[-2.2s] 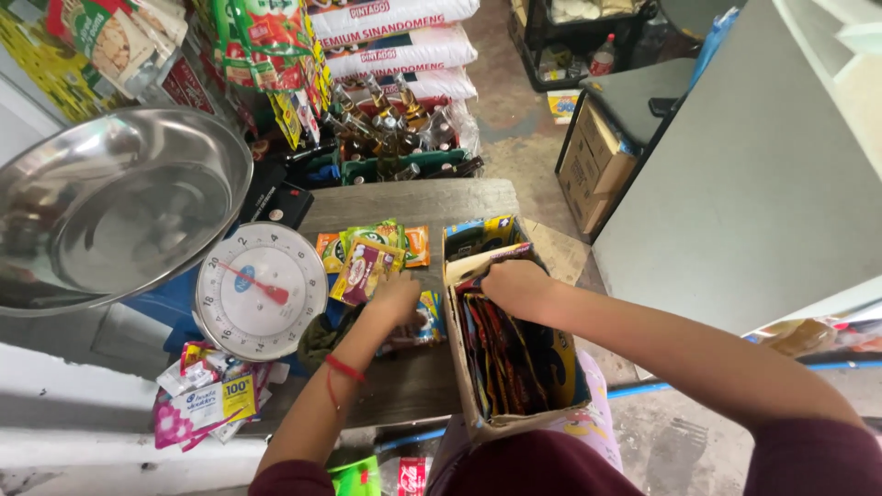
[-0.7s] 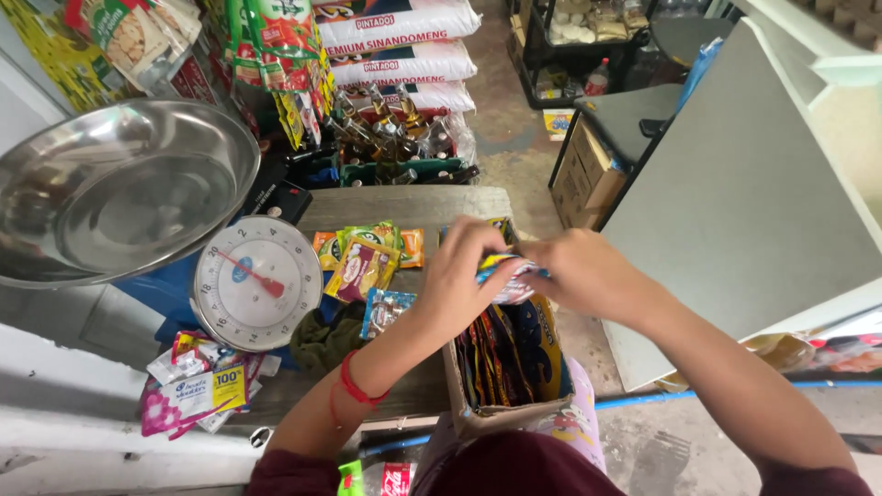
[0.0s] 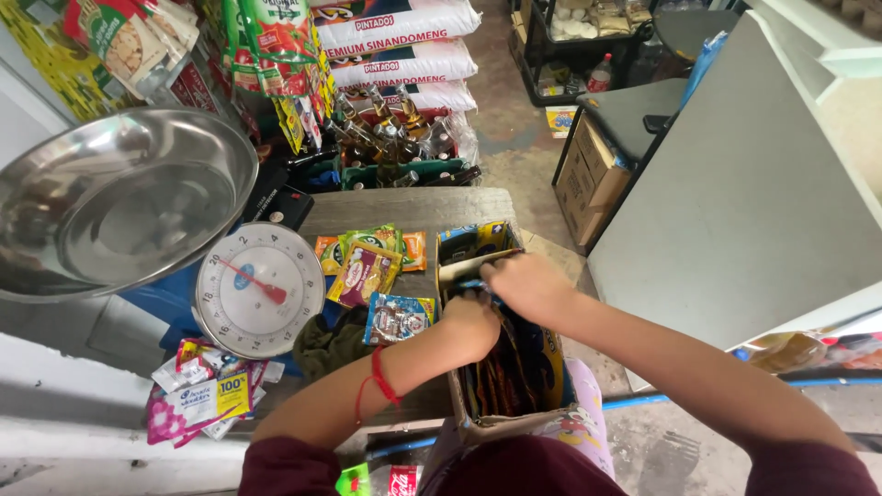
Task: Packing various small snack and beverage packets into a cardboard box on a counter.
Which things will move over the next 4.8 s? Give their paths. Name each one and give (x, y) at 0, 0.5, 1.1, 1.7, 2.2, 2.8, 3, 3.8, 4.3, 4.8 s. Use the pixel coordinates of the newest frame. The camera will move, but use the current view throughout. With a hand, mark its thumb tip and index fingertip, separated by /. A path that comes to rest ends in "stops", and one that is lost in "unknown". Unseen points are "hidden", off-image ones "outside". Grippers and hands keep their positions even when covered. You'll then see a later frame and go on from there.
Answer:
blue milk drink sachet: (473, 285) (486, 279) (504, 270) (501, 277) (442, 245) (514, 293) (510, 294) hidden hidden hidden
left hand: (486, 328)/(483, 318) (485, 338)/(481, 336) (476, 294)/(479, 287) (488, 295)/(490, 300) (396, 262)/(416, 236) (485, 276)/(509, 248) (486, 294)/(507, 295) (534, 352)/(521, 341) (534, 325)/(531, 323) (533, 331)/(532, 323)
right hand: (500, 273)/(500, 282) (488, 277)/(489, 288) (498, 243)/(495, 241) (494, 269)/(491, 265) (492, 267)/(495, 267) (577, 265)/(559, 240) (598, 270)/(584, 242) (594, 283)/(577, 255) (575, 291)/(560, 255) (551, 324)/(550, 271)

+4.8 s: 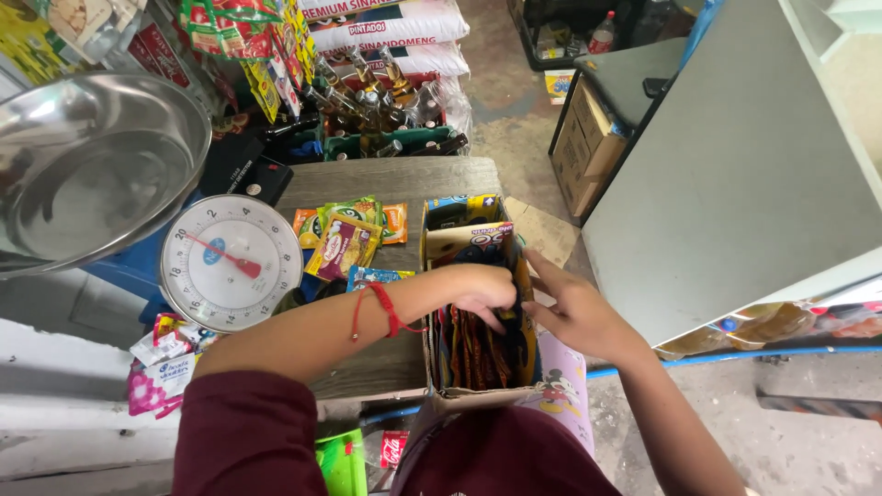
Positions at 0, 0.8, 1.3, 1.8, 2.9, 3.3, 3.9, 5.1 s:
blue milk drink sachet: (379, 281) (389, 301) (371, 268) (510, 291) hidden hidden hidden (502, 316)
left hand: (512, 311)/(513, 303) (392, 331)/(396, 279) (346, 264)/(352, 240) (479, 313)/(493, 319) (475, 357)/(476, 357) (475, 362)/(462, 359) (495, 299)/(489, 305) (445, 265)/(434, 258)
right hand: (524, 307)/(526, 251) (536, 312)/(522, 268) (525, 305)/(521, 239) (540, 272)/(516, 255) (499, 306)/(508, 317) (492, 310)/(491, 298) (506, 301)/(507, 289) (470, 257)/(490, 252)

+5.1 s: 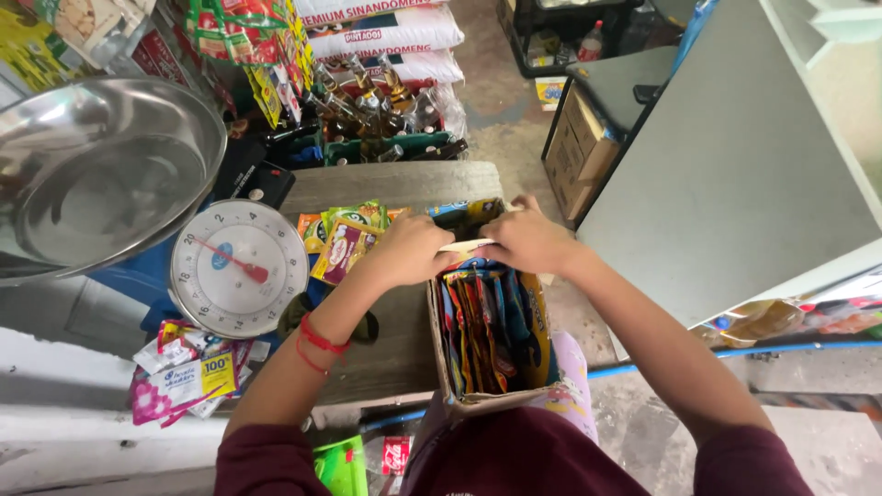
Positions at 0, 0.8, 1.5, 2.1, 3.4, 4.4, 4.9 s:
open cardboard box: (489, 307) (489, 307) (488, 313) (500, 280) (482, 283) stops
yellow and maroon packets: (345, 252) (345, 252) (345, 252) (358, 256) (353, 187) (500, 169) (443, 217)
green Tang packets: (354, 218) (354, 218) (354, 218) (354, 218) hidden (370, 241) (368, 208)
orange drink packets: (313, 231) (313, 231) (313, 231) (313, 231) (313, 231) (313, 231) (322, 208)
left hand: (454, 262)/(441, 256) (466, 277)/(443, 274) (470, 431)/(495, 401) (361, 240)/(376, 241) (365, 209)/(337, 179) (372, 252)/(355, 208) (365, 213)/(363, 186)
right hand: (478, 255)/(498, 249) (470, 269)/(496, 269) (491, 207)/(477, 192) (601, 270)/(595, 243) (470, 220)/(471, 144) (527, 178)/(527, 165) (465, 217)/(452, 187)

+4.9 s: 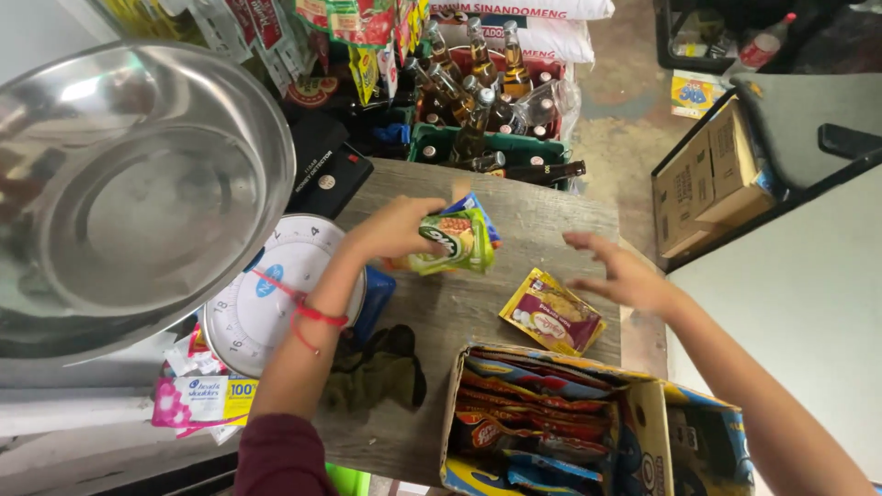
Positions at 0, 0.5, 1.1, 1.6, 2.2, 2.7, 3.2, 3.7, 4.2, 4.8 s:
green Tang packets: (452, 241) (486, 265) (509, 176) (556, 209) (574, 282) (545, 286) (576, 366) (578, 369) (561, 426) (537, 415)
orange drink packets: (400, 260) (450, 245) (526, 248) (589, 158) (547, 200) (513, 234) (537, 321) (565, 308) hidden hidden
blue Nestea packet: (474, 209) (496, 232) (516, 111) (529, 149) (575, 255) (553, 248) (557, 353) (562, 320) hidden hidden
left hand: (448, 256)/(454, 216) (476, 278)/(488, 236) (512, 197)/(496, 182) (546, 231)/(507, 177) (540, 330)/(543, 244) (512, 286)/(494, 227) (521, 383)/(490, 303) (536, 399)/(523, 301) (545, 427)/(533, 343) (489, 411)/(586, 346)
right hand: (569, 287)/(562, 240) (556, 218)/(534, 201) (530, 234)/(523, 211) (546, 222)/(554, 172) (593, 319)/(577, 213) (563, 315)/(572, 239) (589, 418)/(618, 339) (603, 425)/(633, 324) (794, 484)/(840, 416) outside

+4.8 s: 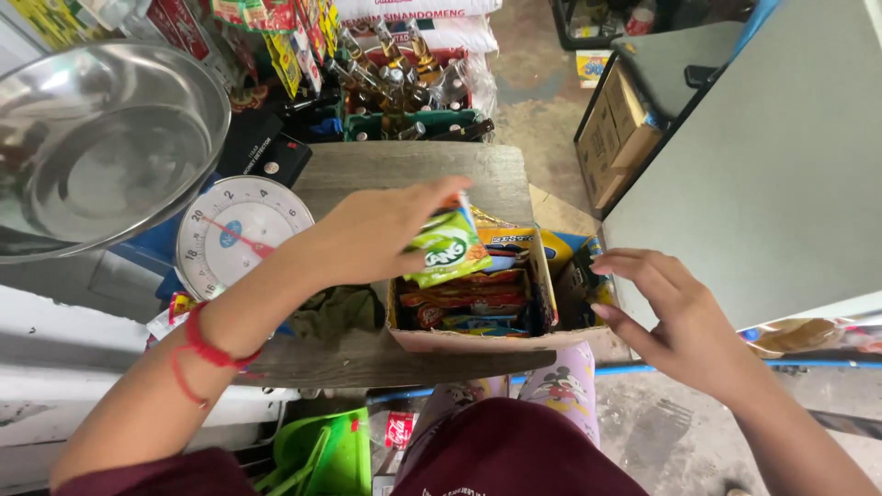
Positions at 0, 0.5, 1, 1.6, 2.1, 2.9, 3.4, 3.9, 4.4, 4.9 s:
green Tang packets: (444, 248) (440, 267) (449, 272) (454, 274) (447, 297) (431, 275) (416, 263) (452, 297) (387, 309) (364, 291)
orange drink packets: hidden hidden (465, 229) (448, 227) (423, 231) stops
left hand: (412, 259)/(466, 190) (414, 244)/(482, 217) (427, 268)/(481, 218) (436, 243)/(441, 242) (411, 287)/(435, 289) (406, 315)/(410, 330) (421, 310)/(421, 317) (423, 306)/(430, 313) (429, 305)/(414, 314) (431, 348)/(415, 341)
right hand: (600, 311)/(596, 270) (635, 326)/(632, 286) (597, 336)/(589, 295) (557, 328)/(547, 290) (531, 311)/(518, 276) (511, 337)/(504, 316) (434, 249)/(444, 259) (504, 288)/(481, 287) (440, 313)/(436, 316) (444, 245)/(444, 253)

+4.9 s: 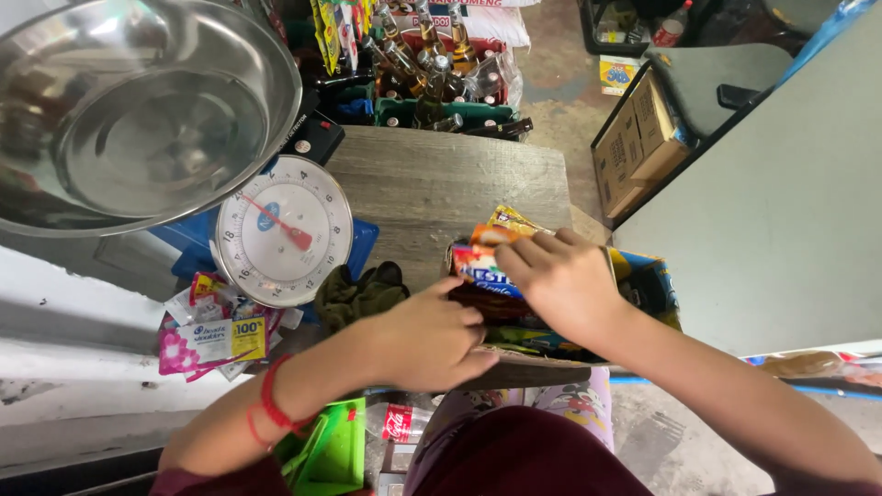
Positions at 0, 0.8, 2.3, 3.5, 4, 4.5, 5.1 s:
yellow and maroon packets: (514, 220) (514, 220) (514, 220) (514, 220) (519, 222) (486, 155) (560, 201)
orange drink packets: (496, 236) (496, 236) (497, 332) (503, 324) stops
blue Nestea packet: (489, 273) (488, 318) hidden (507, 298) stops
left hand: (494, 362)/(467, 350) (459, 347)/(470, 350) (473, 315)/(457, 320) (491, 221)/(491, 172) (502, 238)/(505, 203) (459, 170)/(431, 136) (547, 220)/(511, 139)
right hand: (514, 254)/(514, 261) (530, 319)/(498, 325) (525, 344)/(509, 342) (705, 402)/(691, 391) (693, 413)/(684, 402) (690, 313)/(683, 285) (622, 208)/(580, 184)

